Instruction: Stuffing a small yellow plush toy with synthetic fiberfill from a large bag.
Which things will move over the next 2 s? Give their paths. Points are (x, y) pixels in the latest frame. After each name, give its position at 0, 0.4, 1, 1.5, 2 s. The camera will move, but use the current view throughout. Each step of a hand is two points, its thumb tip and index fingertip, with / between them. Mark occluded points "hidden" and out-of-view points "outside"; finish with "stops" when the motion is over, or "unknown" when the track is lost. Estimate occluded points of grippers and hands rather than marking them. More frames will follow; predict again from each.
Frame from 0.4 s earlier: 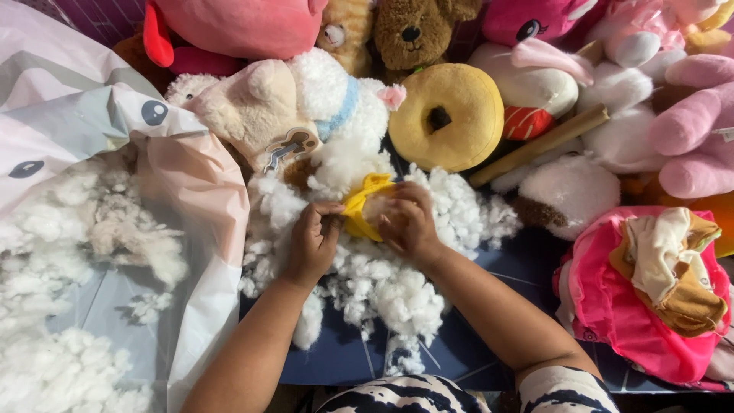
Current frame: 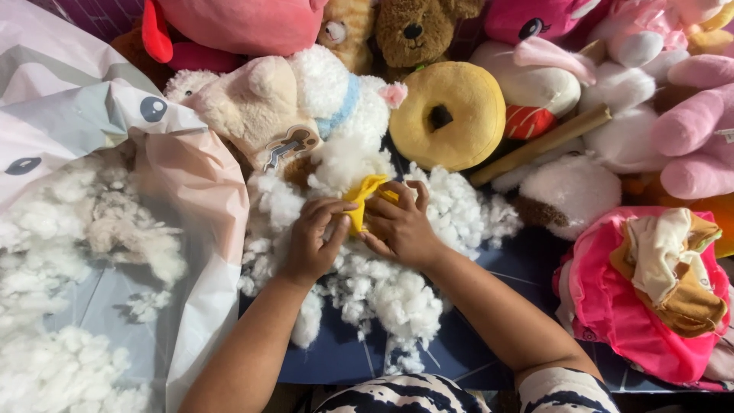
left hand: (346, 217)/(353, 206) (353, 217)/(359, 207) (347, 215)/(361, 215) (351, 223)/(356, 201) (351, 224)/(357, 226)
right hand: (356, 236)/(365, 222) (369, 232)/(366, 213) (378, 207)/(381, 194) (384, 233)/(383, 220) (381, 221)/(373, 218)

